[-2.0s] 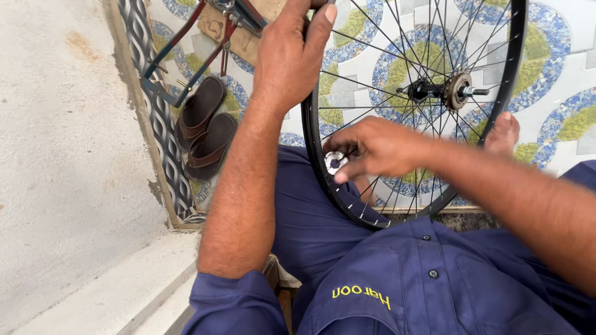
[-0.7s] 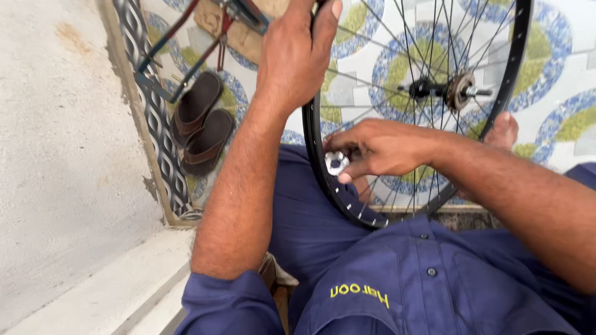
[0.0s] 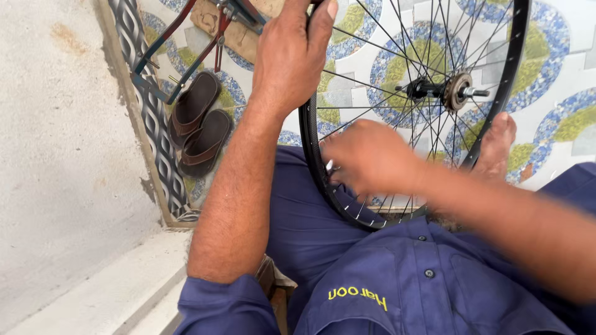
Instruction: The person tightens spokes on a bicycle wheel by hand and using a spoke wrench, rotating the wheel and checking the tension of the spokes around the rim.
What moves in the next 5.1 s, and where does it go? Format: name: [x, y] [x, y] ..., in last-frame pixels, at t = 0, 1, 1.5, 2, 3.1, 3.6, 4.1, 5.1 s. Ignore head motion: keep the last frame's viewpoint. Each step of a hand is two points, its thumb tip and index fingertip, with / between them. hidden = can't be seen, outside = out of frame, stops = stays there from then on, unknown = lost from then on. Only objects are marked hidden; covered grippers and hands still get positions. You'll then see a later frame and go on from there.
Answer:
round silver spoke wrench: [331, 167] [332, 169] [333, 171] [327, 166] [353, 145] [337, 163] [331, 162] [332, 163]
left hand: [329, 9]/outside [327, 15]/[322, 5] [337, 20]/[328, 17] [334, 13]/[328, 5] [340, 67]/[314, 7] [336, 18]/[319, 27] [331, 20]/[319, 26] [330, 25]/[323, 35]
right hand: [339, 182]/[341, 161] [328, 173]/[335, 167] [341, 188]/[335, 161] [330, 163]/[324, 150] [359, 162]/[358, 144] [345, 167]/[335, 157] [334, 175]/[324, 147] [335, 170]/[331, 153]

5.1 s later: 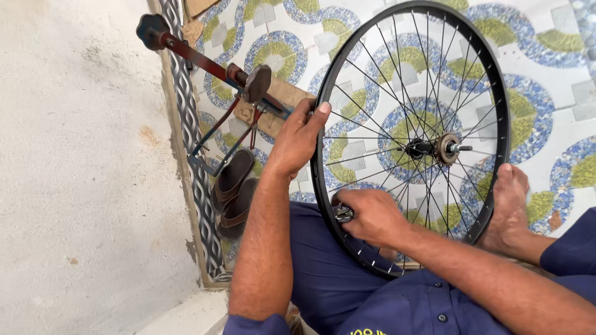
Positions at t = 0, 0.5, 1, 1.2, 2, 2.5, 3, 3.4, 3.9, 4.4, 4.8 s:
black bicycle wheel with sprocket: [418, 148] [419, 152] [433, 146] [429, 150] [399, 151] [400, 150] [404, 149] [407, 151] [401, 149] [404, 151] [405, 152]
left hand: [325, 107]/[324, 112] [318, 111]/[323, 118] [309, 122]/[318, 123] [310, 120]/[317, 121] [320, 105]/[317, 100] [324, 102]/[317, 100] [318, 100]/[317, 98] [320, 97]/[317, 100] [316, 98]/[318, 100] [324, 97]/[321, 102] [325, 98]/[322, 101]
right hand: [346, 219]/[341, 205] [343, 230]/[337, 218] [345, 224]/[339, 217] [345, 233]/[347, 212] [350, 222]/[348, 215] [341, 228]/[330, 207] [344, 224]/[328, 204] [350, 228]/[341, 213] [345, 230]/[338, 206] [341, 226]/[329, 209] [352, 225]/[350, 209]

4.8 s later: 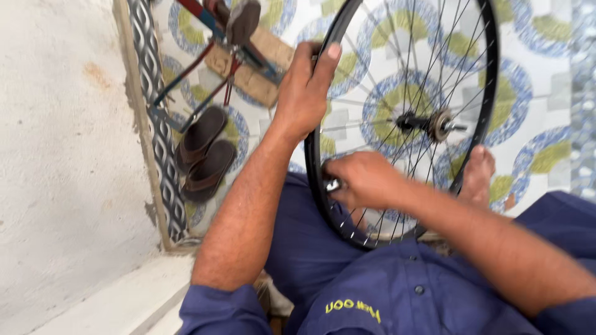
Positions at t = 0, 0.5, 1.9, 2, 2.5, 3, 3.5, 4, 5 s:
black bicycle wheel with sprocket: [411, 122] [406, 122] [414, 124] [414, 126] [412, 120] [433, 116] [548, 69] [441, 86] [402, 119]
round silver spoke wrench: [332, 184] [331, 184] [326, 131] [327, 131] [327, 131] [419, 103] hidden outside [369, 133]
left hand: [334, 50]/[327, 55] [328, 50]/[322, 54] [325, 58]/[329, 60] [325, 59]/[326, 57] [328, 53]/[330, 61] [404, 48]/[379, 22] [521, 92]/[582, 76] [356, 102]/[326, 43] [343, 80]/[340, 61]
right hand: [339, 196]/[338, 179] [332, 199]/[321, 184] [329, 135]/[329, 120] [329, 140]/[329, 128] [332, 137]/[320, 128] [418, 114]/[422, 97] unknown

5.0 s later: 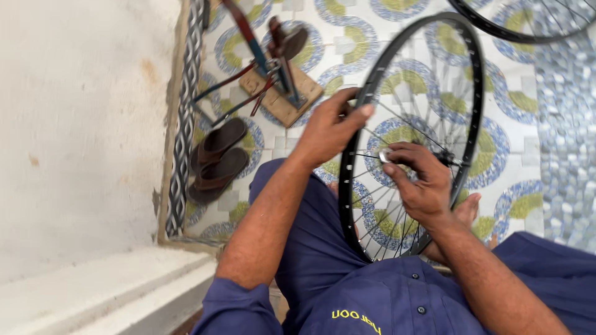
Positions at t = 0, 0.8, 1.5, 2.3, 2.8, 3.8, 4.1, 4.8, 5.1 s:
round silver spoke wrench: [385, 156] [333, 189] [334, 203] stops
left hand: [370, 109]/[365, 95] [345, 98]/[335, 81] [349, 99]/[341, 95] [349, 100]/[341, 89] [351, 97]/[347, 86] [349, 99]/[344, 79] [352, 99]/[346, 82] [356, 100]/[350, 92] [354, 98]/[346, 85]
right hand: [385, 168]/[388, 156] [337, 185]/[332, 178] [339, 205]/[332, 199] [340, 212]/[337, 195] [333, 206]/[337, 199] [336, 202]/[328, 181] [335, 211]/[331, 197] [337, 197]/[334, 189] [337, 198]/[329, 180]

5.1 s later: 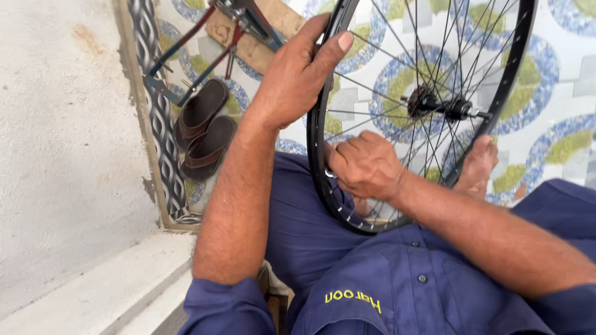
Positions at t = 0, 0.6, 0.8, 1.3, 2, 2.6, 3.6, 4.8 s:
black bicycle wheel with sprocket: [426, 102] [424, 111] [429, 97] [424, 93] [422, 98] [412, 93] [417, 94] [417, 99]
round silver spoke wrench: [330, 172] [336, 169] [356, 168] [334, 155] [332, 163] [328, 169] [330, 169] [334, 165]
left hand: [346, 42]/[338, 20] outside [349, 23]/[329, 4] [330, 21]/[322, 29] [334, 25]/[324, 39] [334, 29]/[322, 29] [330, 28]/[323, 30] [340, 33]/[329, 31]
right hand: [337, 164]/[327, 145] [341, 174]/[337, 158] [361, 178]/[352, 163] [336, 164]/[326, 142] [340, 171]/[338, 153] [335, 163]/[327, 143] [334, 172]/[332, 163] [342, 175]/[340, 162]

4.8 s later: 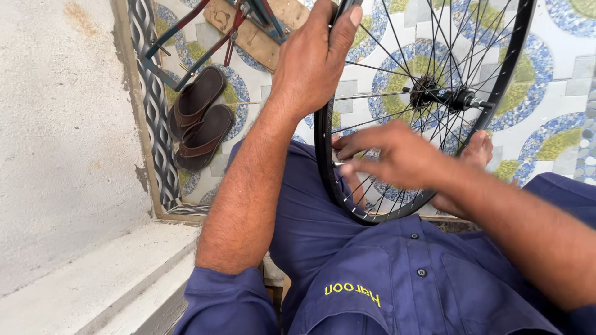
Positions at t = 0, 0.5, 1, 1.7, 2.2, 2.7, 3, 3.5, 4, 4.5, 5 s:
black bicycle wheel with sprocket: [428, 92] [446, 89] [427, 93] [423, 85] [430, 83] [432, 84] [428, 85] [426, 88] [427, 93] [426, 87] [430, 82]
round silver spoke wrench: [339, 157] [343, 157] [356, 135] [333, 144] [335, 148] [336, 151] [335, 149] [336, 149] [332, 158] [332, 154] [331, 149]
left hand: [354, 19]/[340, 17] outside [349, 18]/outside [340, 2]/[325, 13] [346, 6]/[331, 11] [345, 4]/[333, 6] [346, 6]/[333, 10] [348, 7]/[331, 16] [346, 9]/[330, 13] [348, 6]/[331, 10] [347, 3]/[329, 16]
right hand: [348, 168]/[345, 154] [348, 174]/[343, 151] [360, 148]/[359, 123] [338, 161]/[338, 146] [332, 153]/[332, 141] [343, 153]/[345, 134] [341, 159]/[337, 145] [338, 174]/[339, 155] [337, 147]/[331, 133] [334, 157]/[339, 149] [334, 162]/[332, 142]

